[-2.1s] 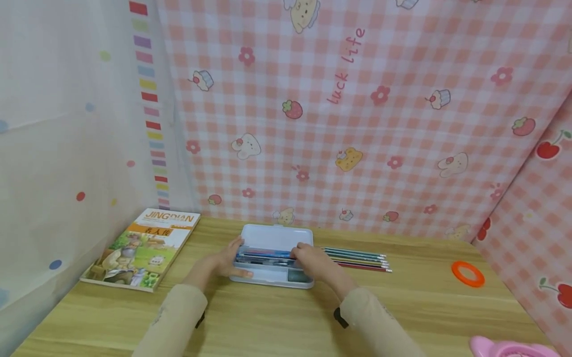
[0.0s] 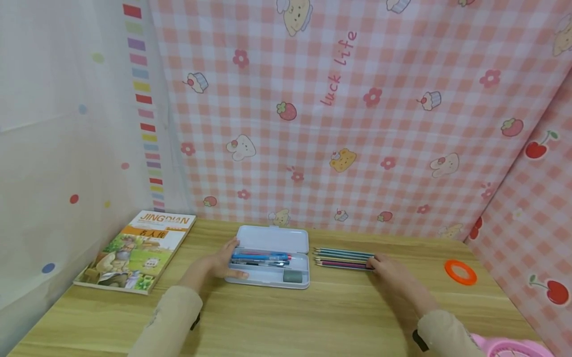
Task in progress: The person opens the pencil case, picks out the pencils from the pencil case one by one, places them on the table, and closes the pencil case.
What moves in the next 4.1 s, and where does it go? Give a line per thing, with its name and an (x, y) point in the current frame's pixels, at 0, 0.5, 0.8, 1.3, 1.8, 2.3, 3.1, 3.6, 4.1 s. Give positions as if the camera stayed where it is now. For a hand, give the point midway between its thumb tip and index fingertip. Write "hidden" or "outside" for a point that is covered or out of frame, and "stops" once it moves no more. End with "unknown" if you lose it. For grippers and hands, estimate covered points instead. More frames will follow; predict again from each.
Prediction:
right hand: (366, 265) (364, 265) (348, 259) (307, 247) (306, 248) (304, 246) (308, 226) (303, 226) (304, 234)

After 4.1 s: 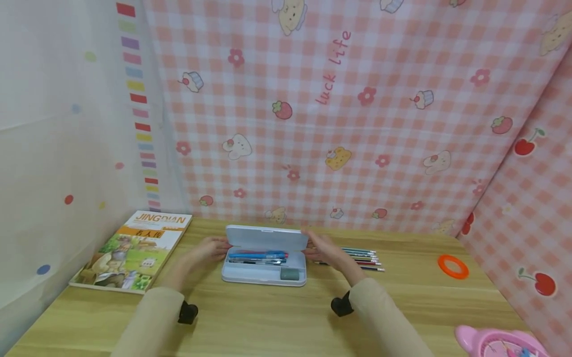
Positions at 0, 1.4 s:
left hand: (233, 238) (233, 256)
right hand: (301, 232) (297, 259)

